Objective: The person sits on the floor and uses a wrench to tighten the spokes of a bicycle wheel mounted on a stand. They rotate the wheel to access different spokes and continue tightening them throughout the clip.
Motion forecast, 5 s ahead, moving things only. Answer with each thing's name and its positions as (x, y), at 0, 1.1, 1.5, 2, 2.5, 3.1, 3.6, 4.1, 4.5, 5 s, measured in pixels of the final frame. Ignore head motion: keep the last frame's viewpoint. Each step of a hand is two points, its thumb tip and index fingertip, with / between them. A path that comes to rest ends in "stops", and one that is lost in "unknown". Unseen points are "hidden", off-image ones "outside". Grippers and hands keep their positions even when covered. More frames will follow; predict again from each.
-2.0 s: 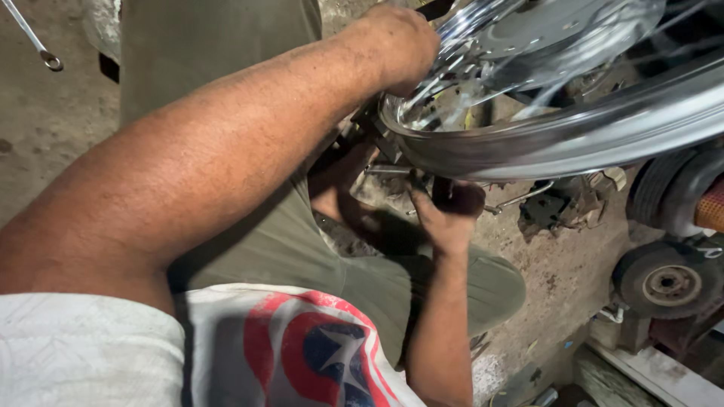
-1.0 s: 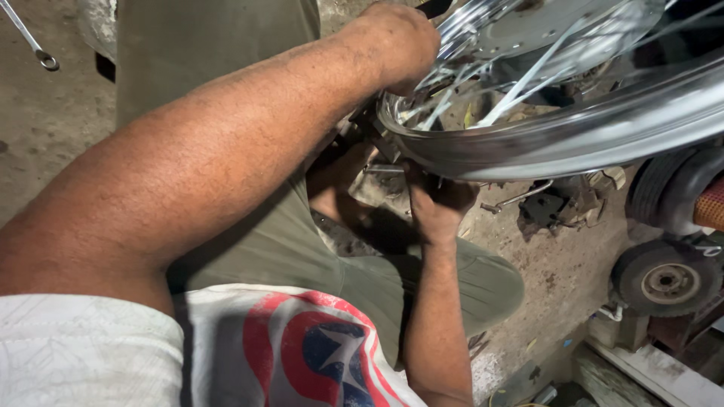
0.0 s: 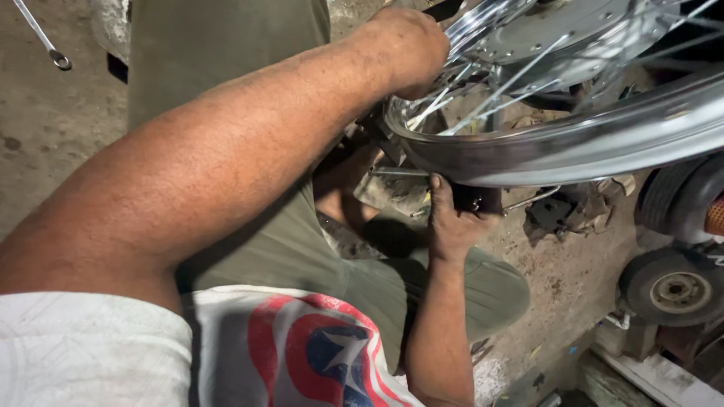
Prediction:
chrome spoked wheel: (571, 74) (574, 73) (572, 74) (505, 97) (423, 86) (550, 92) (600, 82) (607, 68) (611, 63) (629, 62)
small spoke wrench: hidden hidden (447, 189) (439, 166) (429, 139) hidden hidden hidden hidden hidden
left hand: (406, 79)/(411, 61) (405, 82)/(409, 63) (406, 77)/(411, 53) (379, 82)/(379, 69) (353, 113)/(371, 84) (431, 121)/(483, 80) (438, 136)/(491, 105) (449, 133)/(492, 103) (452, 130)/(493, 107) (446, 130)/(483, 107)
right hand: (436, 177)/(463, 164) (448, 178)/(473, 172) (409, 174)/(421, 168) (385, 158)/(408, 154) (426, 151)/(434, 135) (472, 151)/(481, 133) (490, 164)/(508, 137) (490, 159)/(502, 145) (475, 151)/(476, 138) (454, 129)/(461, 110)

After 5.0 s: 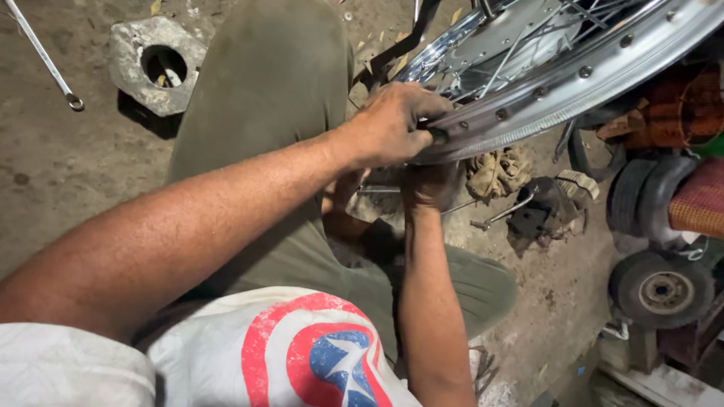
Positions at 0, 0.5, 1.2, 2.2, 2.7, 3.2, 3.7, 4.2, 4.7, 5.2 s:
chrome spoked wheel: (560, 66) (563, 40) (556, 40) (532, 65) (536, 70) (542, 73) (526, 81) (524, 82) (521, 82) (515, 94)
left hand: (423, 137)/(451, 115) (432, 138)/(459, 113) (492, 1)/outside (415, 42)/(411, 11) (419, 56)/(420, 47) (402, 79)/(409, 71) (380, 89)/(386, 84) (388, 89)/(388, 85) (384, 96)/(384, 93) (357, 107)/(361, 94)
right hand: (431, 145)/(434, 128) (438, 145)/(444, 131) (622, 71)/(634, 47) (519, 169)/(534, 161) (465, 173)/(472, 171) (456, 173)/(452, 180) (459, 180)/(454, 183) (447, 190)/(457, 181) (452, 177)/(446, 164) (412, 174)/(418, 156)

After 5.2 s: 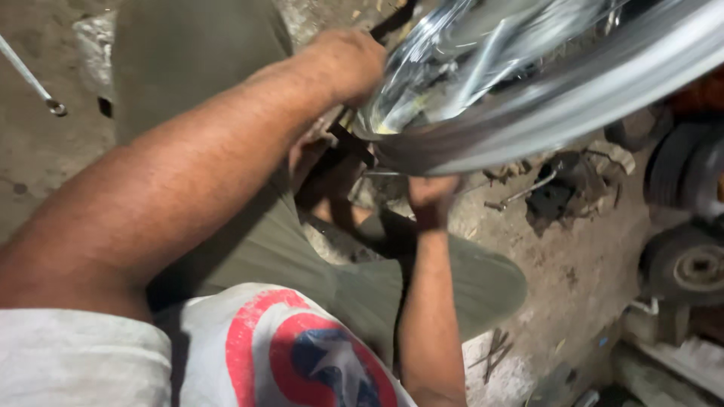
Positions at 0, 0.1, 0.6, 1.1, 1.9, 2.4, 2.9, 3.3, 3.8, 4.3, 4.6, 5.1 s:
chrome spoked wheel: (532, 68) (516, 80) (447, 80) (440, 78) (456, 70) (462, 74) (462, 77) (460, 78) (459, 76) (464, 78) (464, 76) (468, 73)
left hand: (351, 92)/(357, 75) (346, 88)/(351, 73) (331, 76)/(338, 57) (326, 115)/(352, 86) (334, 116)/(360, 94) (333, 119)/(360, 104) (338, 117)/(360, 107) (340, 114)/(353, 106) (342, 116)/(356, 108) (349, 117)/(358, 109) (353, 123)/(356, 111) (358, 126)/(360, 112)
right hand: (414, 162)/(421, 142) (399, 161)/(408, 140) (380, 143)/(388, 127) (387, 143)/(391, 126) (392, 143)/(394, 122) (393, 142)/(395, 121) (392, 142)/(394, 125) (393, 140)/(394, 126) (392, 141)/(395, 130) (391, 142)/(394, 128) (391, 143)/(394, 132) (391, 142)/(395, 133)

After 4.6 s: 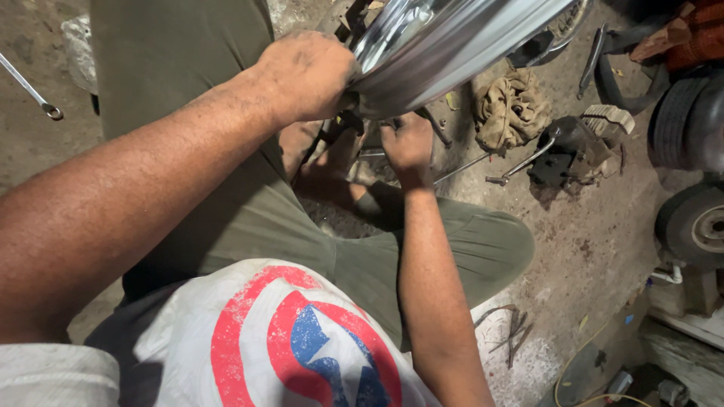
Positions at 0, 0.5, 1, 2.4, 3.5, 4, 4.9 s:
chrome spoked wheel: (447, 45) (451, 42) (449, 42) outside outside (528, 8) outside
left hand: (341, 99)/(342, 87) (346, 101)/(346, 87) (333, 97)/(343, 90) (401, 93)/(389, 69) (395, 59)/(397, 41) (337, 88)/(339, 81) (342, 83)/(351, 70)
right hand: (382, 122)/(385, 111) (382, 122)/(386, 113) (383, 119)/(388, 113) (401, 129)/(414, 121) (486, 138)/(487, 136) (395, 138)/(396, 135) (404, 137)/(412, 119)

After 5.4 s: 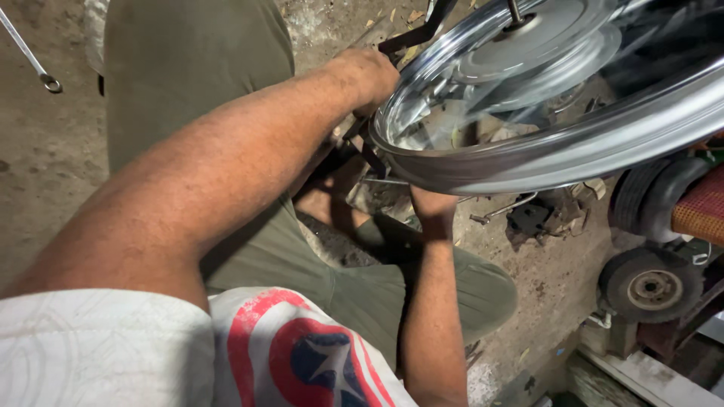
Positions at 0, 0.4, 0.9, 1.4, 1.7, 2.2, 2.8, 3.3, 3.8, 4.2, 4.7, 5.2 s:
small spoke wrench: hidden hidden (427, 195) (422, 197) (419, 196) (420, 196) (419, 195) (451, 210) (492, 230) (469, 222) (464, 218) (459, 218)
right hand: (411, 169)/(420, 155) (414, 168)/(419, 155) (396, 175)/(410, 161) (393, 173)/(408, 165) (393, 172)/(405, 161) (393, 173)/(405, 161) (391, 173)/(409, 160) (388, 172)/(413, 155) (478, 203)/(477, 189) (447, 198)/(461, 193) (441, 193)/(463, 195) (425, 195)/(449, 199)

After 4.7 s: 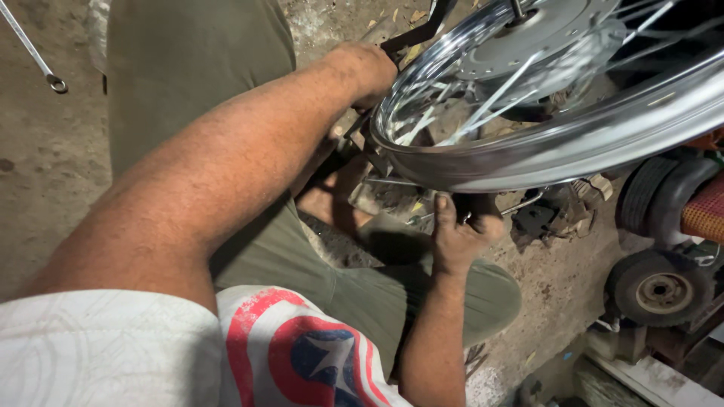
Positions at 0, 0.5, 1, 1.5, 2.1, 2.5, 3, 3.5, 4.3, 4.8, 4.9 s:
small spoke wrench: (467, 217) (462, 217) (462, 217) (462, 218) (456, 214) (504, 209) (431, 194) hidden hidden (431, 192) (432, 193)
right hand: (444, 192)/(467, 194) (428, 194)/(452, 199) (426, 193)/(448, 196) (426, 192)/(447, 191) (426, 186)/(440, 189) (482, 183)/(493, 187) (396, 179)/(415, 165) (394, 181)/(420, 162) (399, 183)/(421, 169) stops

